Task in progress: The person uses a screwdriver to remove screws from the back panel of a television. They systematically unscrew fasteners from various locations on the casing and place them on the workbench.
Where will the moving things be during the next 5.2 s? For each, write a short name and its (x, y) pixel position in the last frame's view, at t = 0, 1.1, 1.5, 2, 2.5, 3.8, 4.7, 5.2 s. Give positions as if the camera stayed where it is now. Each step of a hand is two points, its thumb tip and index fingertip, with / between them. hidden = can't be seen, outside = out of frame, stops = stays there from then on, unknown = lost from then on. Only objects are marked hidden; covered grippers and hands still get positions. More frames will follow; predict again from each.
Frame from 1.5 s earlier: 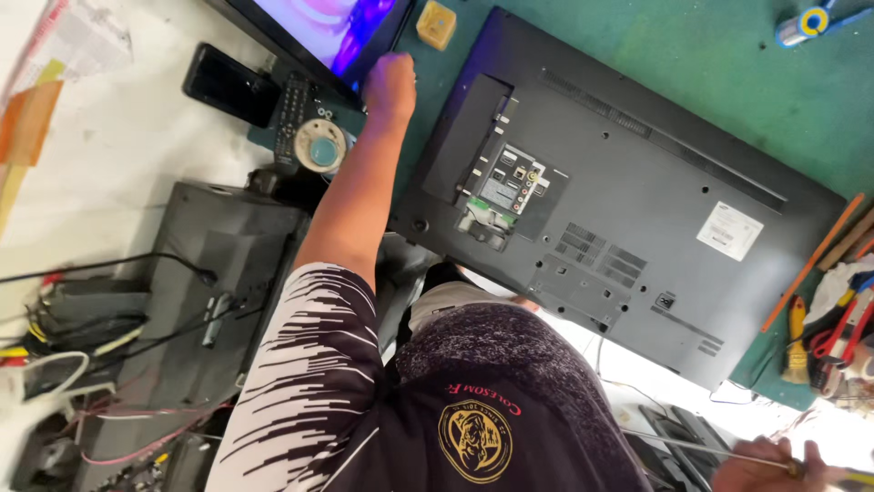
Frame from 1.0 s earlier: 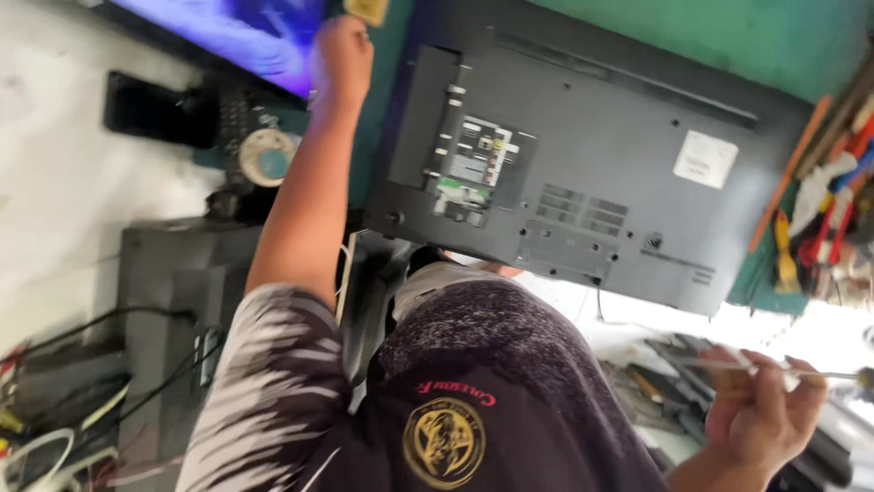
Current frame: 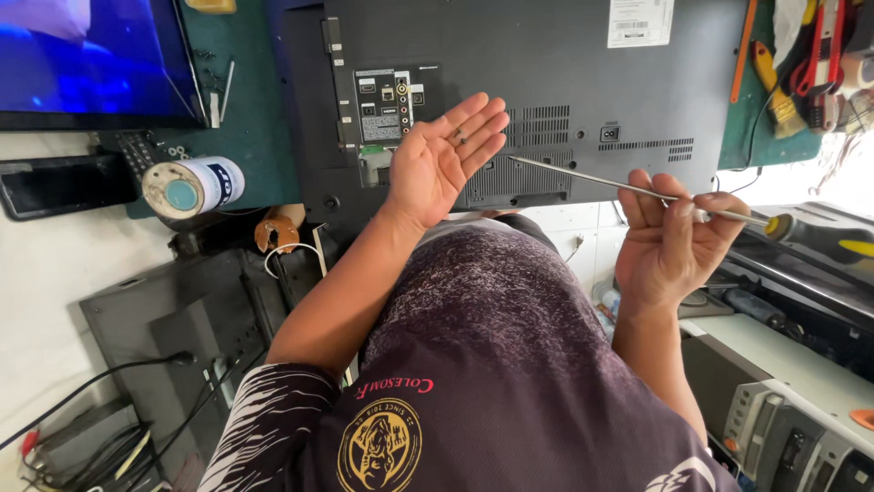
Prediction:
long screwdriver with yellow and black handle: (744, 219) (693, 223) (681, 254) (781, 214) (732, 190) (665, 152) (653, 137) (748, 177)
small dark screw: (460, 137) (465, 162) (470, 156) (567, 125) (600, 173) (596, 189) hidden hidden
left hand: (444, 121)/(485, 100) (452, 150)/(468, 134) (461, 144)/(476, 124) (492, 150)/(496, 135) (522, 202)/(520, 170) (443, 210)/(430, 192) (396, 202)/(389, 187) (447, 111)/(437, 85)
right hand: (684, 201)/(703, 205) (628, 206)/(645, 209) (611, 222)/(630, 233) (729, 187)/(747, 191) (664, 181)/(668, 182) (629, 164)/(632, 159) (623, 149)/(621, 146) (712, 161)/(734, 166)

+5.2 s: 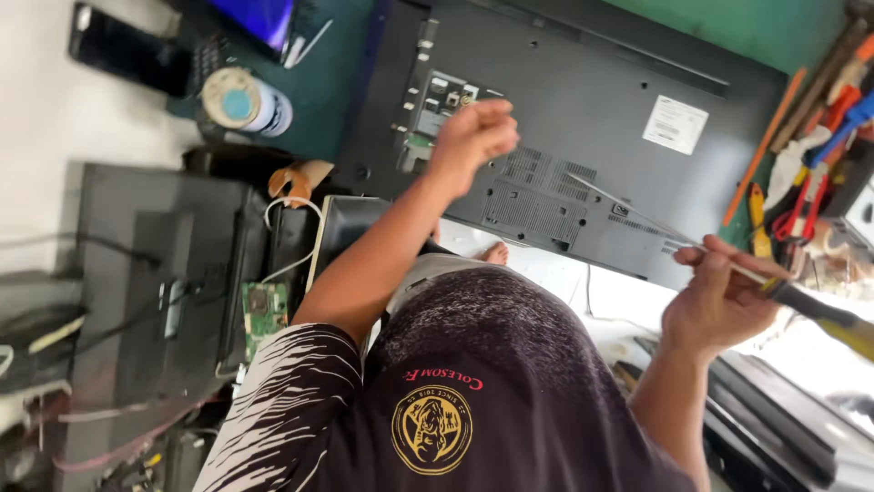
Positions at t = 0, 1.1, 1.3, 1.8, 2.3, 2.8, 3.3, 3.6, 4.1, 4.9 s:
long screwdriver with yellow and black handle: (748, 272) (648, 237) (643, 240) (647, 237) (706, 277) (716, 181) (571, 57) (544, 40) (513, 24) (510, 31)
small dark screw: hidden (481, 146) (479, 145) (509, 139) (569, 172) (537, 127) (470, 79) (462, 78) (462, 76) hidden
left hand: (511, 131)/(509, 108) (469, 144)/(470, 129) (468, 142)/(469, 128) (507, 149)/(499, 113) (501, 196)/(495, 162) (503, 172)/(494, 113) (490, 181)/(492, 125) (492, 181)/(491, 124) (491, 180)/(491, 124) (484, 97)/(477, 64)
right hand: (721, 250)/(740, 258) (631, 225)/(648, 229) (626, 229)/(644, 229) (646, 234)/(642, 238) (707, 264)/(706, 271) (663, 151)/(687, 167) (526, 59)/(528, 62) (501, 47)/(517, 53) (494, 38)/(497, 38) (484, 34)/(496, 46)

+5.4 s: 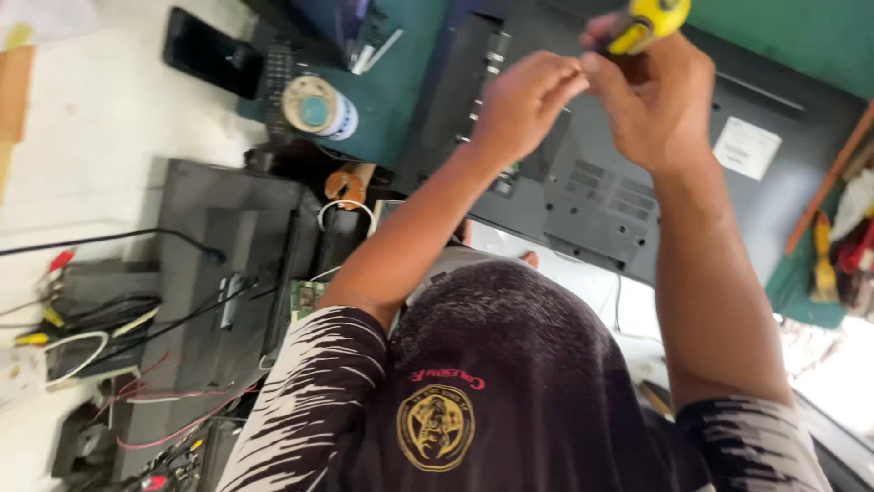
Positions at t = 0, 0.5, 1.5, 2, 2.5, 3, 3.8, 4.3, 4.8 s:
long screwdriver with yellow and black handle: (621, 38) (633, 50) (824, 243) (782, 302) (797, 330) (785, 300) (634, 221) (618, 217) (622, 212)
small dark screw: hidden hidden hidden hidden (585, 216) (577, 220) (563, 226) stops
left hand: (580, 81)/(582, 76) (459, 68)/(454, 53) (380, 23)/(388, 31) (569, 174)/(566, 172) (577, 214)/(579, 212) (535, 233)/(534, 233) (516, 217)/(498, 214) (516, 219)/(501, 206) (514, 218)/(499, 218)
right hand: (594, 57)/(594, 30) (595, 59)/(618, 45) (866, 258)/outside (835, 329)/(828, 312) (842, 357)/(847, 340) (711, 280)/(721, 278) (599, 227)/(594, 221) (586, 221)/(590, 217) (590, 220)/(594, 213)

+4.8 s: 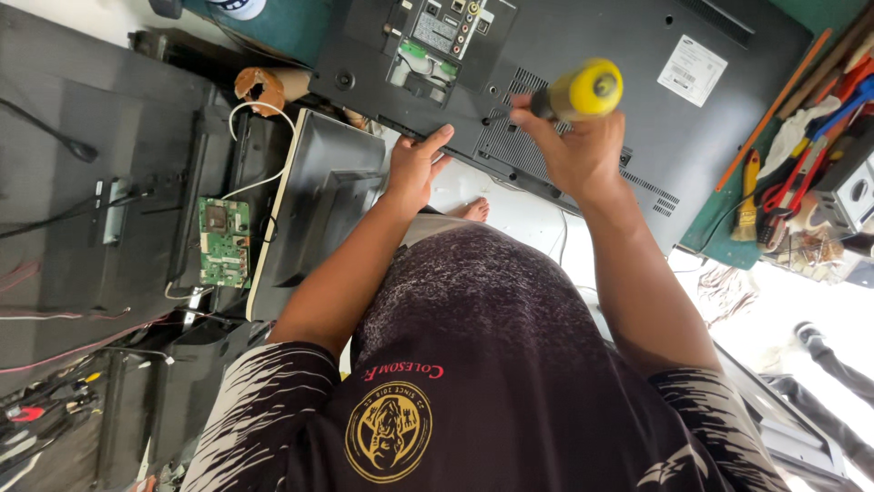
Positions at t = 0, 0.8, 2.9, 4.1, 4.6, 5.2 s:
small dark screw: (486, 122) (483, 125) (483, 71) (493, 75) (497, 81) (494, 83)
left hand: (448, 130)/(433, 132) (426, 120)/(415, 130) outside outside outside outside
right hand: (516, 111)/(521, 104) (526, 121)/(545, 85) (516, 103)/(559, 84) (526, 111)/(566, 93) (531, 115)/(557, 77) (513, 108)/(557, 60)

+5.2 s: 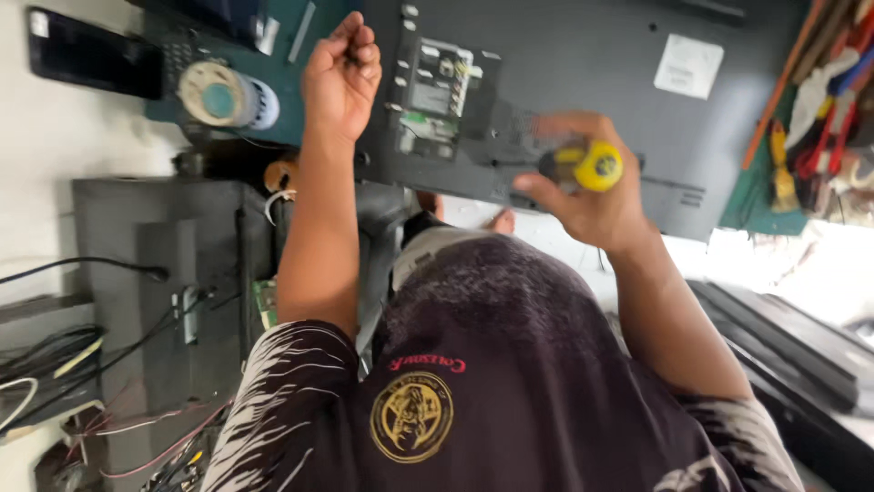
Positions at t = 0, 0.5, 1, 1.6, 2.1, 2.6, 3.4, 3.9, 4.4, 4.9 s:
long screwdriver with yellow and black handle: (560, 164) (558, 158) (564, 170) (613, 175) (712, 229) (739, 302) outside (852, 287) (838, 270) (848, 258)
small dark screw: hidden hidden hidden hidden (506, 134) (556, 158) (827, 264) (797, 258) (797, 264) (795, 271)
left hand: (343, 36)/(358, 18) (383, 99)/(401, 97) (416, 123)/(430, 113) (446, 119)/(445, 114) (498, 121)/(506, 126) (550, 148)/(553, 149) (705, 267)/(675, 261) (701, 248)/(678, 250) stops
right hand: (517, 179)/(548, 130) (517, 167)/(529, 149) (517, 173)/(528, 162) (560, 160)/(577, 162) (696, 210)/(706, 219) (703, 272)/(726, 285) (873, 315)/outside (830, 269)/(830, 273) (816, 257)/(814, 266) (818, 256)/(823, 270)

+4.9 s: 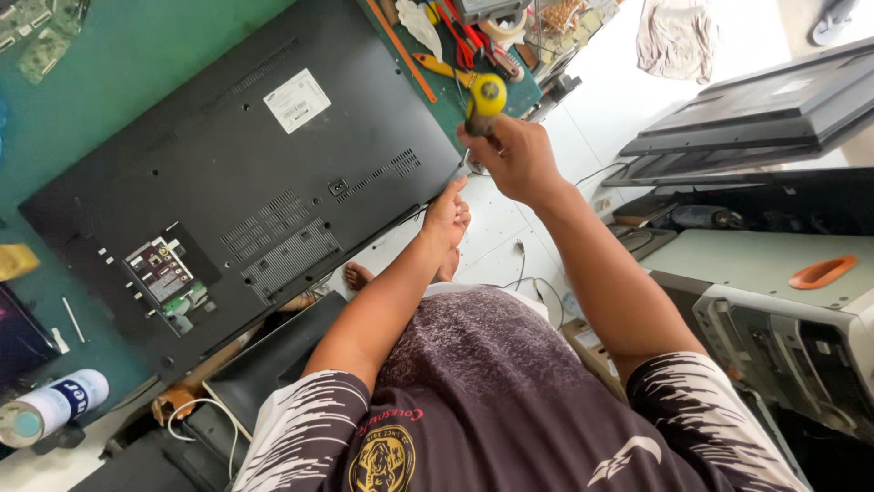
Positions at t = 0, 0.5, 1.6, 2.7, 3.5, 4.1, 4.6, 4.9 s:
long screwdriver with yellow and black handle: (478, 120) (477, 121) (476, 127) (478, 131) (484, 135) (476, 132) (591, 153) (591, 181)
left hand: (467, 177)/(452, 196) (466, 177)/(447, 198) (466, 179)/(454, 191) (464, 178)/(457, 188) (464, 177)/(461, 183) (468, 180)/(469, 181) (374, 205)/(393, 190) (343, 211)/(365, 187)
right hand: (457, 141)/(479, 143) (455, 138)/(485, 136) (455, 141)/(480, 119) (448, 150)/(480, 125) (463, 144)/(469, 124) (461, 150)/(470, 133) (603, 150)/(614, 136) (628, 183)/(629, 164)

